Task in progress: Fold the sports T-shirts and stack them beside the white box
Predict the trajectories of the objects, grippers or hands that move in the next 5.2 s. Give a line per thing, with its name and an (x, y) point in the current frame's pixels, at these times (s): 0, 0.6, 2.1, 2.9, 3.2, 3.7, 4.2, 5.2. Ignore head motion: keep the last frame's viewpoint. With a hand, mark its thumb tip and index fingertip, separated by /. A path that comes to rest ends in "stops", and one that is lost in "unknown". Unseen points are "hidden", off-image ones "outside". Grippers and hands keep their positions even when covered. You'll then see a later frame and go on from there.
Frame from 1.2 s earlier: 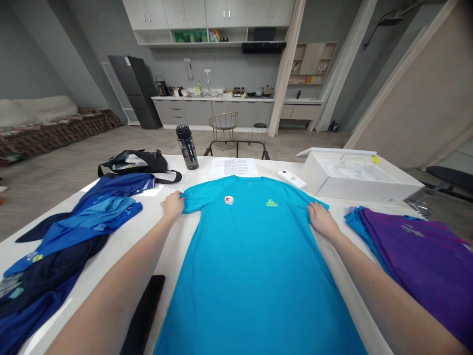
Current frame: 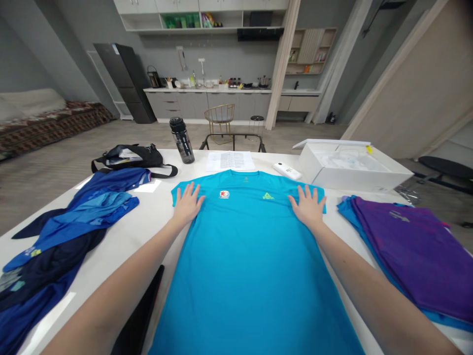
turquoise T-shirt with white print: (247, 245) (247, 245) (255, 267) (254, 276) (255, 274) (249, 254) (249, 253) (245, 256)
left hand: (205, 197)/(201, 186) (233, 266)/(230, 242) outside outside (165, 267)/(171, 253) (187, 194)/(177, 193) unknown
right hand: (289, 197)/(297, 187) (279, 266)/(280, 244) outside outside (353, 306)/(346, 303) (313, 194)/(321, 192) (312, 192)/(319, 193) (237, 200)/(238, 195)

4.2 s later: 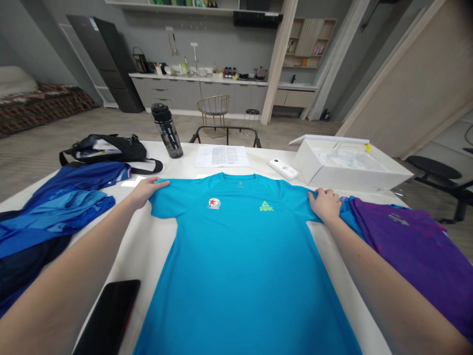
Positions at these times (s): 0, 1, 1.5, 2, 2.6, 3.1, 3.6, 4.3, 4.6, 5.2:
turquoise T-shirt with white print: (241, 254) (236, 260) (238, 258) (235, 257) (239, 256) (239, 256) (239, 256) (239, 256) (236, 257) (236, 263)
right hand: (310, 192)/(316, 193) (229, 201)/(231, 195) (230, 201)/(232, 195) (230, 201)/(231, 194) (240, 193)/(240, 187) (287, 192)/(291, 186) (287, 195)/(291, 186) (299, 201)/(304, 194) (316, 196)/(320, 193) (309, 191)/(314, 193)

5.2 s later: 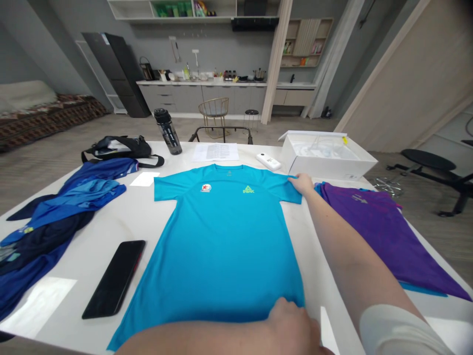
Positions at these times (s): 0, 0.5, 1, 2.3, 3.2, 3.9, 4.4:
turquoise T-shirt with white print: (225, 242) (221, 241) (216, 248) (214, 248) (203, 238) (212, 237) (223, 244)
left hand: outside/(309, 334) (273, 322)/(284, 316) (212, 328)/(224, 323) (148, 312)/(162, 287) (134, 317)/(140, 289) (174, 334)/(187, 304) (185, 336)/(197, 314)

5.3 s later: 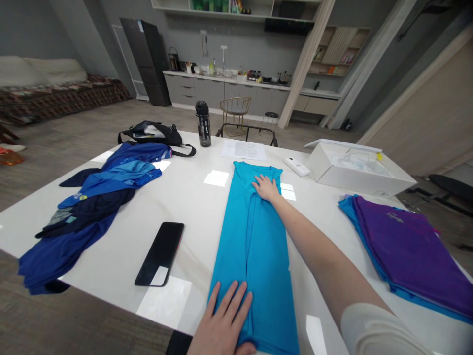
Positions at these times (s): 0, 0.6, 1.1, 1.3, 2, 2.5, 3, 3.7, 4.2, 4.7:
turquoise T-shirt with white print: (255, 237) (255, 237) (255, 237) (255, 237) (257, 260) (269, 229) (256, 198) stops
left hand: (255, 342)/(254, 294) outside/(264, 306) (236, 344)/(260, 326) (223, 354)/(259, 346) outside (265, 243)/(272, 245) (256, 168)/(253, 164) (258, 184)/(257, 175) (260, 195)/(259, 187) (254, 211)/(254, 198)
right hand: (254, 181)/(257, 174) (257, 214)/(254, 204) (258, 353)/(250, 313) outside/(253, 333) outside (305, 241)/(290, 234) (272, 169)/(270, 167) (260, 180)/(261, 174) (260, 194)/(260, 184) (261, 212)/(263, 199)

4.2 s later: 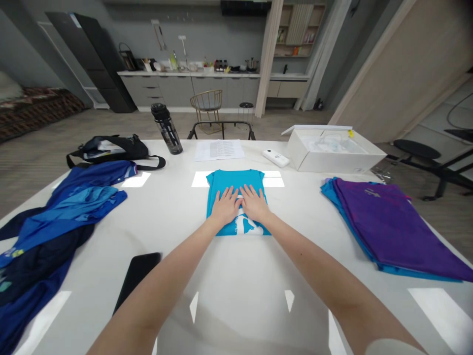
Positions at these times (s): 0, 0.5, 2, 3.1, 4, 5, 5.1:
turquoise T-shirt with white print: (238, 202) (238, 202) (318, 204) (396, 218) (454, 260) stops
two-tone blue T-shirt with lettering: (74, 211) (74, 211) (74, 211) (74, 211) (74, 211) (87, 209) (92, 206)
left hand: (240, 198)/(238, 188) (236, 218)/(234, 203) (280, 162)/(259, 156) (344, 182)/(338, 178) (383, 279)/(381, 268) (63, 232)/(65, 217) (67, 225)/(72, 216)
right hand: (241, 196)/(240, 185) (244, 217)/(245, 202) (387, 165)/(369, 162) (392, 185)/(389, 184) (383, 243)/(379, 227) (86, 225)/(85, 223) (91, 224)/(89, 223)

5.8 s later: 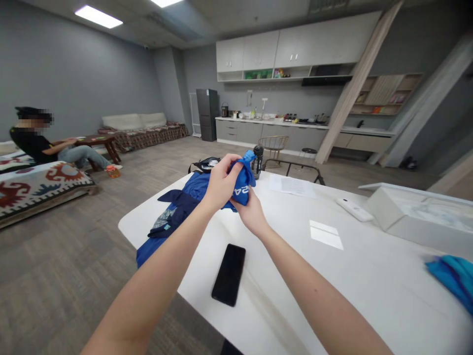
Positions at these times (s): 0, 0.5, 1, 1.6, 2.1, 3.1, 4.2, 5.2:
two-tone blue T-shirt with lettering: (242, 179) outside outside hidden hidden hidden hidden hidden
left hand: (241, 162)/(243, 162) (331, 234)/(321, 232) (345, 238)/(329, 245) (387, 285)/(353, 232) (399, 297)/(401, 245) (347, 201)/(346, 199) (434, 326)/(384, 283) (448, 268)/(405, 266)
right hand: (228, 199)/(237, 184) (353, 272)/(357, 268) (380, 279)/(372, 284) (411, 256)/(396, 250) (411, 305)/(428, 281) (462, 251)/(445, 245) (427, 281)/(441, 289) (397, 320)/(357, 276)

